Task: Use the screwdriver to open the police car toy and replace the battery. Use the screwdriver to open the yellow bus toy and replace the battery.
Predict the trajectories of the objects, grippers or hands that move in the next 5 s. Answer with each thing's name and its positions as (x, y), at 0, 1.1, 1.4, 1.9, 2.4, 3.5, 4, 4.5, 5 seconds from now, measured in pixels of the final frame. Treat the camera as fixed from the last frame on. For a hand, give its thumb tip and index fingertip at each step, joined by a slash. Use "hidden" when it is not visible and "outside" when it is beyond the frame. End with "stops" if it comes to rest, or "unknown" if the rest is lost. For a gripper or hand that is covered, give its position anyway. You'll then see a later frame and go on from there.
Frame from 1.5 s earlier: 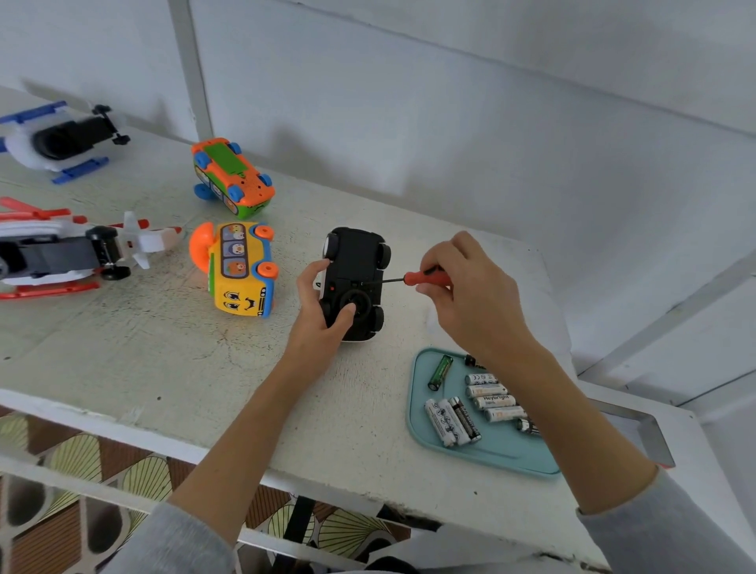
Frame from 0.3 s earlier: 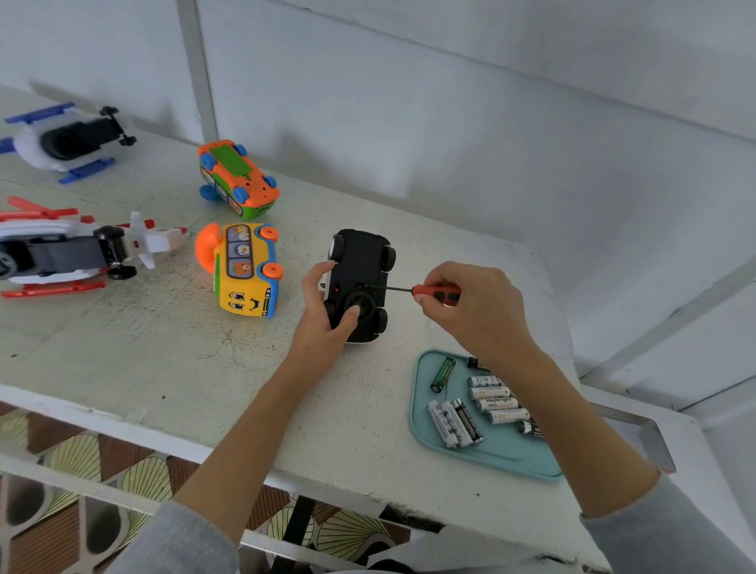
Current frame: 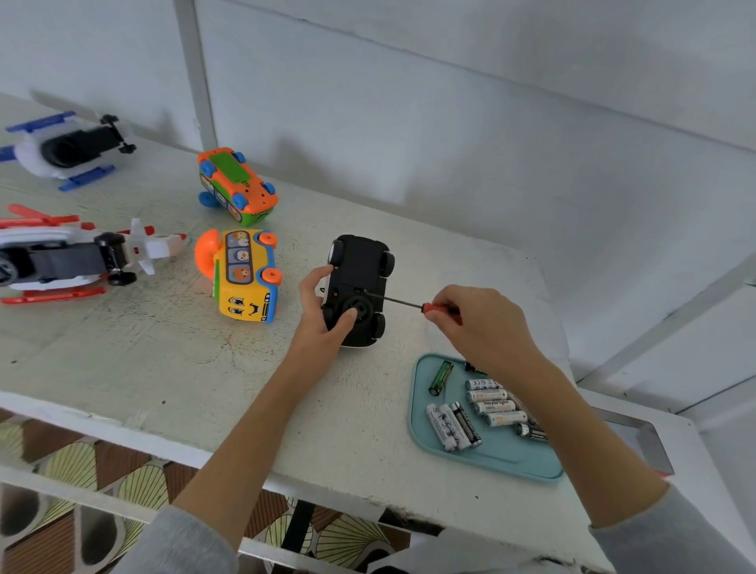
white police car toy: (357, 291) (358, 292) (363, 286) (369, 232) (370, 219) stops
red-handled screwdriver: (425, 308) (359, 374) (366, 377) stops
yellow bus toy with blue underside: (246, 275) (246, 275) (246, 275) (246, 275) (246, 275) (246, 275) (246, 275) (251, 272) (245, 253)
left hand: (351, 308)/(336, 265) (350, 305)/(328, 271) (355, 302)/(329, 264) (361, 257)/(342, 230) (373, 245)/(359, 212) (391, 244)/(349, 208) (343, 201)/(303, 150) (279, 261)/(226, 226) (239, 256)/(204, 227)
right hand: (425, 301)/(430, 304) (401, 352)/(388, 342) (393, 271)/(387, 234) (378, 203)/(373, 183) (384, 201)/(382, 186) (381, 208)/(386, 188) (371, 180)/(365, 162) (287, 263)/(265, 239) (265, 249)/(257, 207)

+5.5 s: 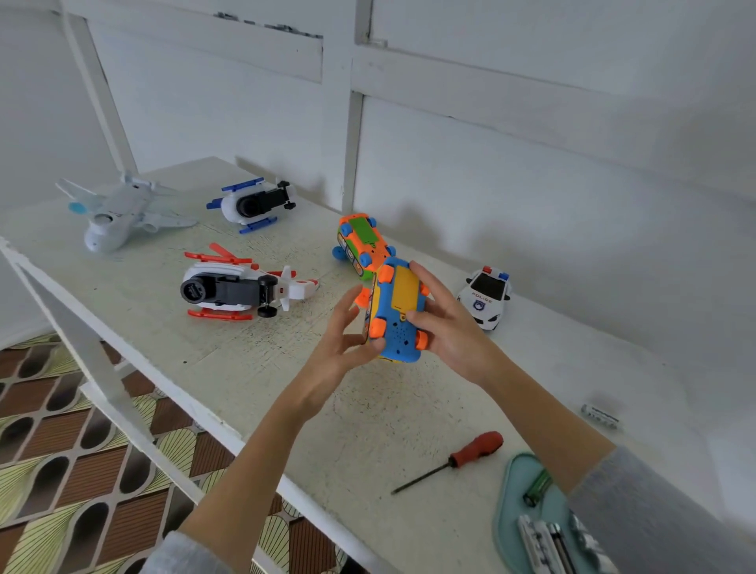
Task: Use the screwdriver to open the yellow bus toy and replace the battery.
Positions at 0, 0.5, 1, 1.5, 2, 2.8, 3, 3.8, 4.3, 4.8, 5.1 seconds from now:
red-handled screwdriver: (455, 460) (455, 460) (455, 460) (453, 452) (441, 366) (443, 367) (444, 358) (442, 351) (442, 345) (449, 352) (449, 354)
yellow bus toy with blue underside: (396, 311) (396, 335) (373, 321) stops
yellow battery cover: (405, 289) (399, 314) (378, 304) (378, 309) (380, 310) stops
left hand: (390, 340)/(366, 281) (405, 359)/(374, 288) (382, 354)/(356, 281) (384, 367)/(357, 292) (379, 364)/(354, 288) (381, 366)/(354, 291) (384, 370)/(356, 290) (380, 363)/(349, 290) stops
right hand: (405, 313)/(406, 266) (403, 338)/(400, 286) (439, 405)/(421, 392) (464, 454)/(456, 444) (442, 371)/(456, 376) (444, 374)/(455, 376) (445, 360)/(447, 351) (447, 339)/(452, 348) (451, 345)/(451, 336) (457, 350)/(448, 341) (460, 343)/(461, 361)

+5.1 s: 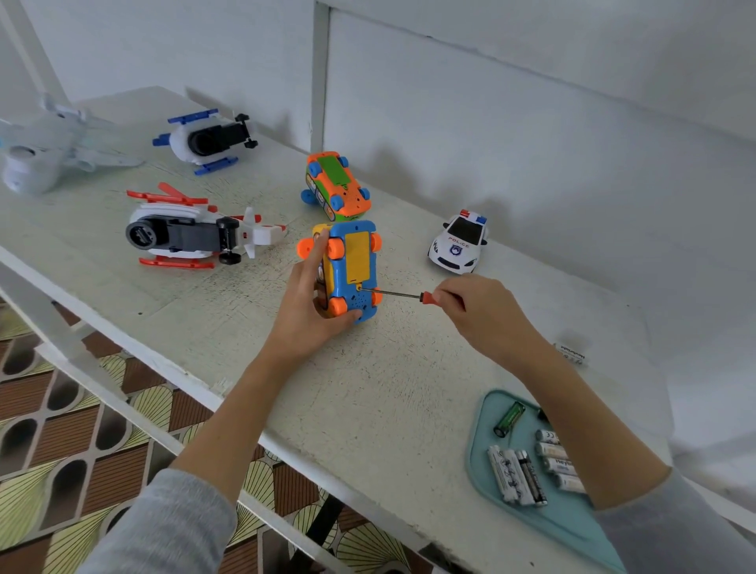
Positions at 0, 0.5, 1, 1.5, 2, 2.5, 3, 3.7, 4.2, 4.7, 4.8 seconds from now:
red-handled screwdriver: (425, 297) (421, 295) (421, 296) (422, 305) (422, 300) (423, 299) (412, 309) (391, 317) (381, 311) (385, 306) (385, 306)
yellow bus toy with blue underside: (348, 270) (347, 269) (347, 269) (349, 270) (350, 269) (344, 266) (343, 267) (337, 263) stops
yellow battery cover: (357, 257) (356, 256) (356, 256) (359, 257) (360, 256) (351, 249) (347, 248) (337, 243) (350, 275) stops
left hand: (354, 311)/(322, 234) (354, 311)/(322, 234) (354, 311)/(324, 235) (357, 313)/(328, 232) (359, 313)/(326, 230) (357, 305)/(314, 229) (354, 301)/(312, 229) (348, 296)/(309, 232) (354, 287)/(302, 226) (350, 291)/(309, 228) (351, 292)/(310, 228)
right hand: (436, 285)/(437, 303) (422, 287)/(423, 300) (425, 291)/(415, 288) (428, 303)/(417, 297) (425, 296)/(412, 288) (427, 295)/(405, 281) (418, 303)/(394, 292) (394, 318)/(379, 307) (383, 311)/(367, 300) (382, 305)/(366, 272) (382, 306)/(367, 277)

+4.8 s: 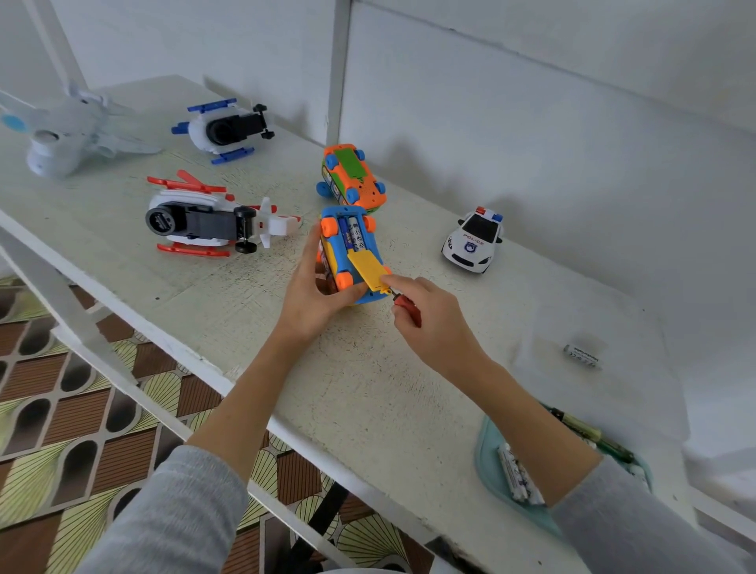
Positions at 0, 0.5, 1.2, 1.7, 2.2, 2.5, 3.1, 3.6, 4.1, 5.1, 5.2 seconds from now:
red-handled screwdriver: (399, 299) (459, 350) (535, 373) (696, 312) outside outside outside (733, 381) (701, 355) (742, 342) (743, 343)
yellow bus toy with blue underside: (352, 253) (353, 255) (395, 255) (582, 274) (638, 301) (652, 310) (658, 312) (637, 295) (639, 289) (635, 296) (635, 299)
yellow battery cover: (370, 269) (427, 324) (428, 358) stops
white AA battery: (356, 232) (359, 237) (413, 240) (674, 263) outside outside outside (671, 382) stops
blue AA battery: (346, 234) (346, 237) (391, 237) (593, 254) (658, 287) (675, 304) (681, 320) (658, 291) (656, 280) (655, 286) (656, 289)
left hand: (365, 284)/(326, 219) (364, 284)/(327, 219) (400, 296)/(373, 212) (548, 309)/(598, 210) (592, 324)/(691, 244) (605, 318)/(719, 260) (611, 316)/(738, 280) (601, 310)/(686, 246) (604, 314)/(680, 236) (587, 312)/(686, 252) (587, 315)/(687, 255)
right hand: (397, 300)/(382, 270) (459, 349)/(436, 327) (531, 372)/(507, 352) (693, 314)/(672, 281) (749, 349)/(733, 319) (737, 359)/(728, 337) (750, 392)/(738, 372) (726, 377)/(706, 351) (697, 349)/(675, 323) (739, 340)/(723, 308) (740, 340)/(721, 310)

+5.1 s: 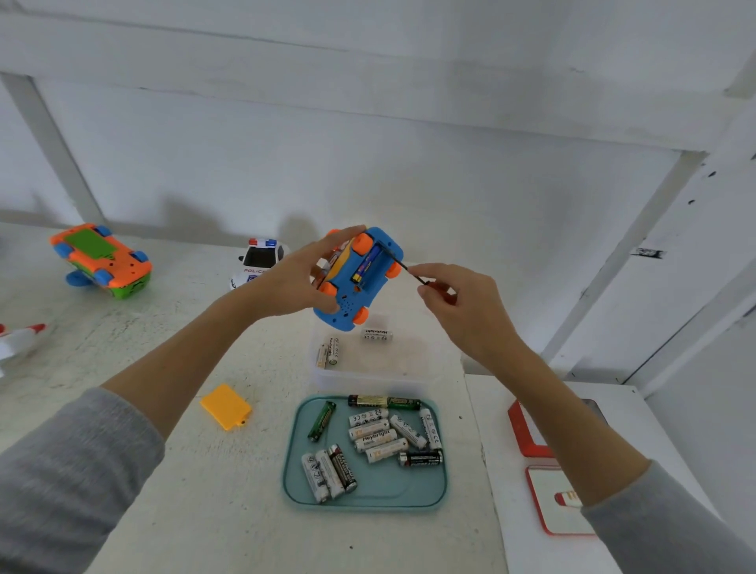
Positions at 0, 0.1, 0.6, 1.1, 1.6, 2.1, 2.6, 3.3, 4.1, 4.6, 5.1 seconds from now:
red-handled screwdriver: (428, 284) (428, 285) (439, 291) (448, 303) (458, 312) (462, 317) (462, 318) (456, 304) (456, 317) (422, 316) (422, 315)
yellow bus toy with blue underside: (357, 278) (358, 280) (368, 281) (377, 290) (380, 293) (378, 295) (377, 298) (381, 294) (364, 294) (372, 276) (370, 271)
blue AA battery: (366, 264) (368, 266) (380, 278) (389, 291) (392, 297) (390, 299) (389, 304) (392, 287) (379, 298) (383, 264) (380, 258)
left hand: (335, 304)/(367, 231) (336, 307)/(370, 233) (341, 302)/(388, 238) (356, 306)/(404, 250) (358, 311)/(408, 263) (355, 313)/(409, 265) (352, 314)/(406, 271) (355, 312)/(400, 253) (337, 310)/(391, 261) (357, 298)/(381, 228) (360, 299)/(373, 225)
right hand: (424, 284)/(408, 264) (424, 284)/(408, 266) (432, 292)/(418, 279) (443, 300)/(428, 291) (453, 310)/(439, 302) (456, 315)/(442, 307) (455, 315)/(440, 308) (448, 304)/(434, 289) (447, 315)/(434, 307) (419, 314)/(406, 302) (418, 311)/(404, 298)

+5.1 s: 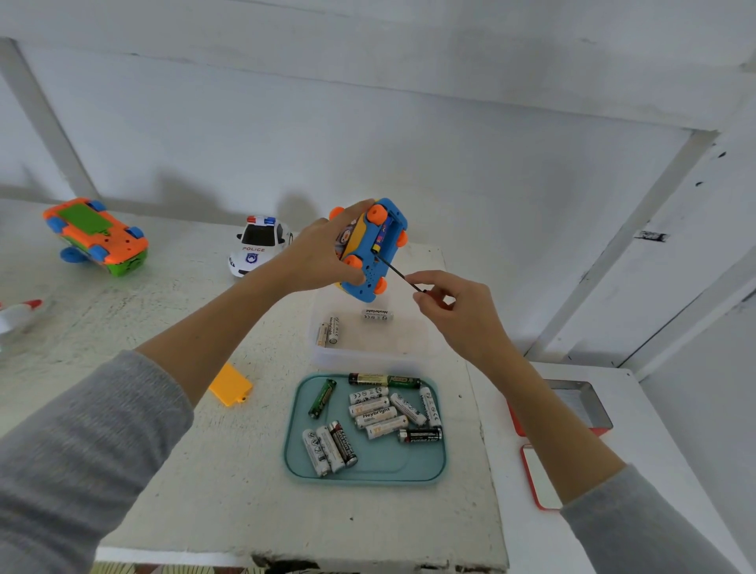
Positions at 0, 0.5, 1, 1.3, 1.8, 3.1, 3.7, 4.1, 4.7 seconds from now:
red-handled screwdriver: (424, 293) (421, 292) (418, 295) (420, 296) (435, 301) (220, 437) (218, 431) stops
yellow bus toy with blue underside: (371, 249) (373, 245) (372, 241) (369, 251) (359, 258) (130, 342) (135, 333) (132, 335) (138, 348)
blue AA battery: (382, 237) (383, 229) (380, 224) (412, 326) stops
black AA battery: (344, 443) (344, 443) (344, 443) (344, 443) (344, 443) (344, 443) (344, 443) (345, 434) (156, 328)
left hand: (361, 277)/(375, 201) (368, 273)/(374, 201) (366, 268)/(368, 203) (366, 275)/(369, 210) (346, 287)/(368, 215) (133, 383)/(82, 300) (147, 364)/(83, 303) (144, 369)/(81, 305) (139, 384)/(97, 312)
right hand: (419, 289)/(406, 276) (414, 288)/(403, 272) (412, 291)/(403, 270) (416, 297)/(401, 282) (432, 298)/(418, 285) (219, 439)/(208, 434) (336, 448)/(318, 416) (345, 465)/(331, 421) (155, 327)/(156, 307)

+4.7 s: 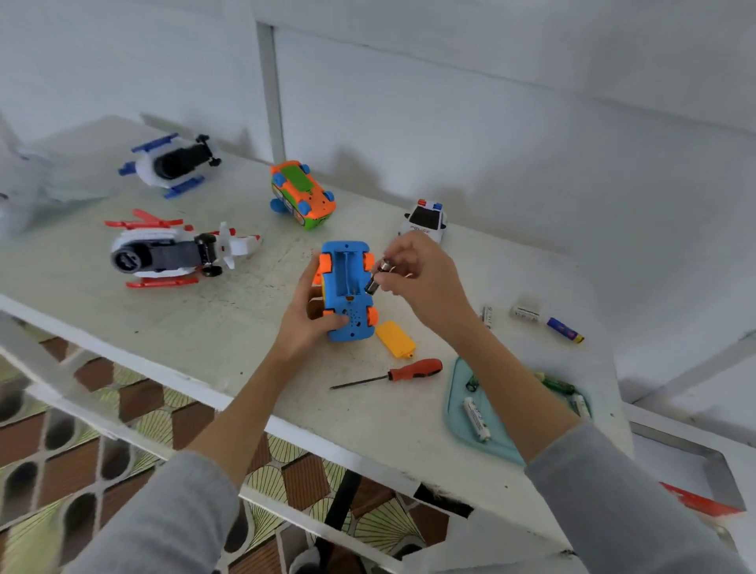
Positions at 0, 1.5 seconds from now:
black AA battery: (379, 277) (350, 274)
right hand: (378, 276)/(389, 260) (461, 412)/(456, 390)

